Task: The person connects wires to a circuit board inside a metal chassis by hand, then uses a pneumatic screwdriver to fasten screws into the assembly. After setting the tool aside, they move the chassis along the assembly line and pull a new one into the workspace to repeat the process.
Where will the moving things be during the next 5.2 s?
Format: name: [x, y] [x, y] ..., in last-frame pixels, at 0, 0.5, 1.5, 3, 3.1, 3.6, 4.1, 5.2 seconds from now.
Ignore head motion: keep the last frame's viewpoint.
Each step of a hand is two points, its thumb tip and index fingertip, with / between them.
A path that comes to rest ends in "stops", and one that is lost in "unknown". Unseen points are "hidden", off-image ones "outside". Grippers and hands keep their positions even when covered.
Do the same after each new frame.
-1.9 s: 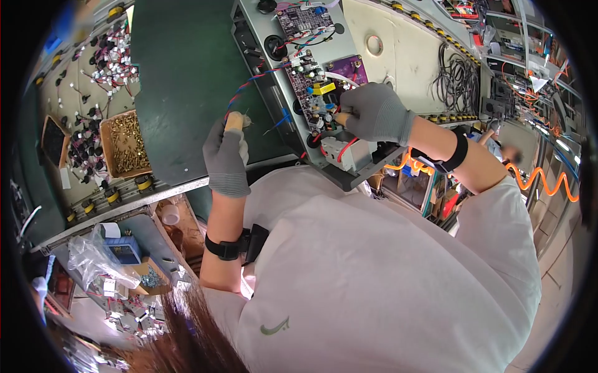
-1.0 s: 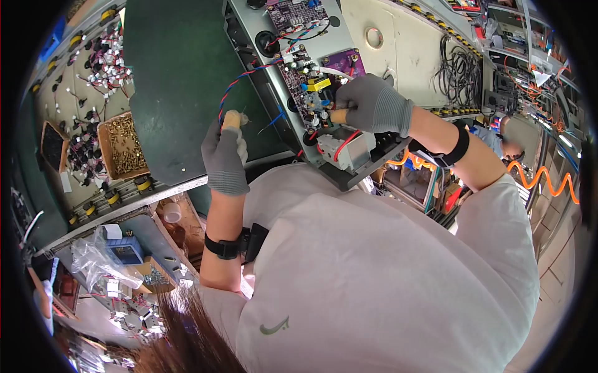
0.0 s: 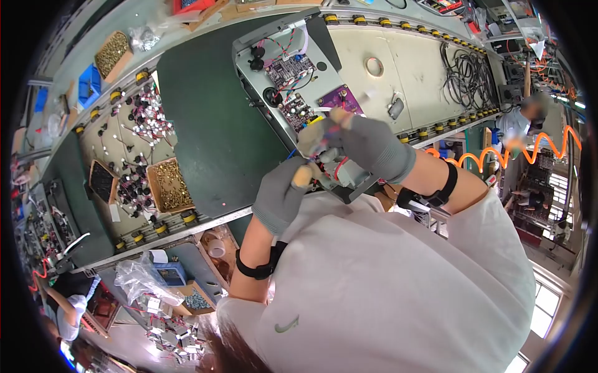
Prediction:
twisted red and blue wire: [323, 140] [313, 158] [288, 90] [329, 92] [328, 92] [325, 99] [325, 92] [313, 91]
left hand: [308, 177]/[308, 170] [301, 171]/[292, 148] [230, 174]/[234, 164] [238, 167]/[243, 159] [239, 166]/[244, 159] [246, 165]/[248, 155] [248, 168]/[252, 158] [241, 194]/[243, 184]
right hand: [332, 126]/[309, 133] [337, 167]/[332, 175] [310, 93]/[302, 89] [380, 101]/[372, 99] [375, 107]/[366, 102] [378, 116]/[366, 113] [374, 111]/[363, 104] [369, 127]/[367, 121]

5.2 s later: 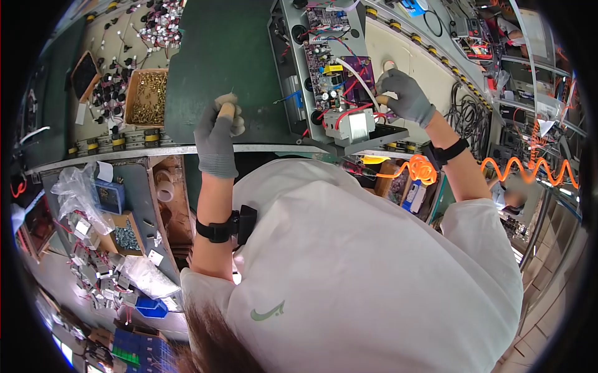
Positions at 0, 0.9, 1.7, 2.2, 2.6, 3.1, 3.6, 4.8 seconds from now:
metal chassis with circuit boards: [327, 70] [327, 70] [327, 70] [327, 70] [327, 70] [323, 62] [331, 63] [295, 47]
left hand: [228, 105]/[235, 98] [239, 112]/[245, 103] [240, 111]/[246, 102] [244, 104]/[251, 97] [249, 93]/[254, 88] [286, 40]/[285, 43] [290, 36]/[293, 43] [298, 60]/[305, 55]
right hand: [380, 101]/[381, 94] [379, 99]/[382, 92] [381, 89]/[377, 85] [382, 92]/[374, 88] [382, 103]/[377, 87] [374, 154]/[377, 137] [376, 159]/[384, 156] [366, 66]/[380, 50]

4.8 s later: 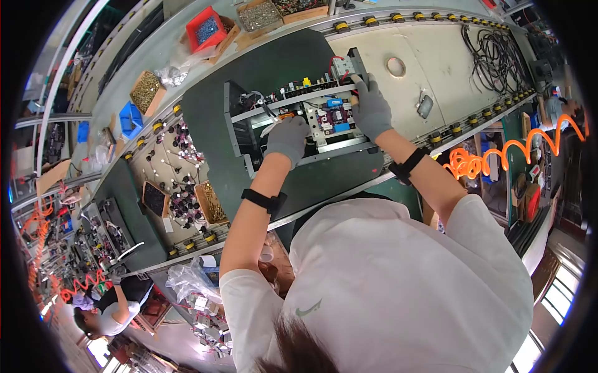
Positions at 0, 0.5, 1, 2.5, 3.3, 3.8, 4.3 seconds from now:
left hand: [302, 137]/[305, 128] [295, 125]/[296, 119] [287, 131]/[286, 121] [302, 119]/[308, 116] [307, 120]/[307, 113] [304, 114]/[297, 110] [306, 116]/[305, 109]

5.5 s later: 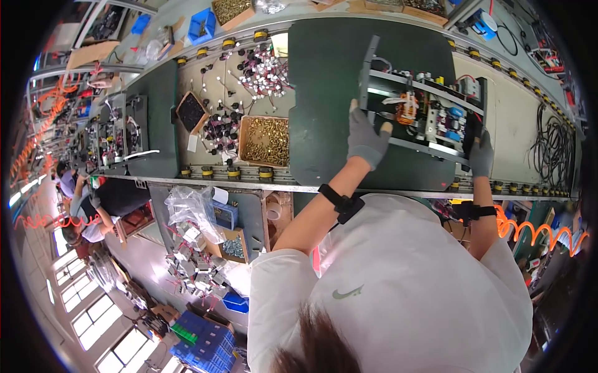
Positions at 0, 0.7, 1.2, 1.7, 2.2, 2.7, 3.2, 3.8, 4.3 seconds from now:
metal chassis with circuit boards: [422, 110] [464, 114] [490, 124] [494, 128] [498, 132] [498, 128] [475, 119] [463, 111] [463, 111]
dark green work pallet: [369, 103] [408, 101] [443, 113] [447, 120] [445, 117] [445, 117] [421, 106] [416, 105] [416, 105]
cardboard box of small brass screws: hidden hidden hidden [395, 115] [389, 124] [336, 123] [338, 133] stops
left hand: [387, 127]/[352, 102] [345, 157]/[343, 152] [366, 146]/[373, 136] [394, 141]/[391, 130] [369, 139]/[359, 124] [316, 141]/[309, 132] [309, 137]/[307, 132] [341, 127]/[331, 117] [403, 135]/[399, 128]
right hand: [477, 137]/[483, 129] [509, 151]/[515, 148] [517, 159]/[535, 162] [527, 171]/[531, 168] [528, 170]/[528, 165] [523, 167]/[524, 162] [505, 159]/[508, 157] [448, 225]/[445, 220] [435, 208]/[444, 201]

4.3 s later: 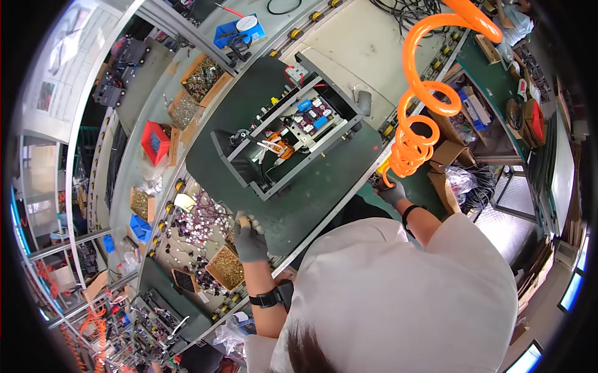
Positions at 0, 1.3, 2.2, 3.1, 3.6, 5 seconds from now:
red pneumatic screwdriver with orange hose: [379, 184] [328, 124] [340, 85] [346, 96] [344, 95] [373, 103]
left hand: [242, 218]/[242, 211] [282, 178]/[283, 169] [281, 167]/[283, 166] [293, 182]/[290, 180] [296, 180]/[292, 175] [262, 165]/[252, 159]
right hand: [374, 191]/[378, 176] [340, 97]/[331, 93] [325, 93]/[318, 86] [331, 99]/[324, 92] [330, 97]/[324, 93] [372, 86]/[364, 84]

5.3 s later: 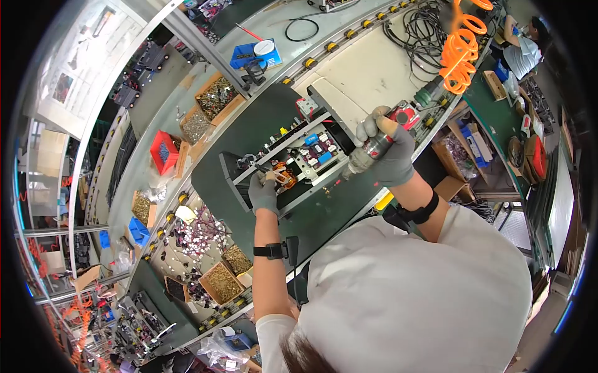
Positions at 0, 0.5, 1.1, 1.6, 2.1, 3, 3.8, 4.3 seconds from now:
red pneumatic screwdriver with orange hose: [383, 138] [391, 125] [392, 123] [390, 123] [404, 119] [401, 108] [341, 84] [322, 90]
left hand: [270, 173]/[266, 172] [286, 200]/[282, 193] [280, 170]/[276, 169] [293, 170]/[293, 160] [312, 154]/[309, 138] [308, 163]/[303, 148] [303, 152]/[300, 147] [302, 155]/[301, 147]
right hand: [382, 121]/[377, 115] [387, 113]/[384, 109] [383, 114]/[381, 109] [383, 113]/[381, 109] [399, 107]/[400, 100] [400, 91]/[397, 86] [328, 82]/[329, 76] [304, 96]/[308, 87]

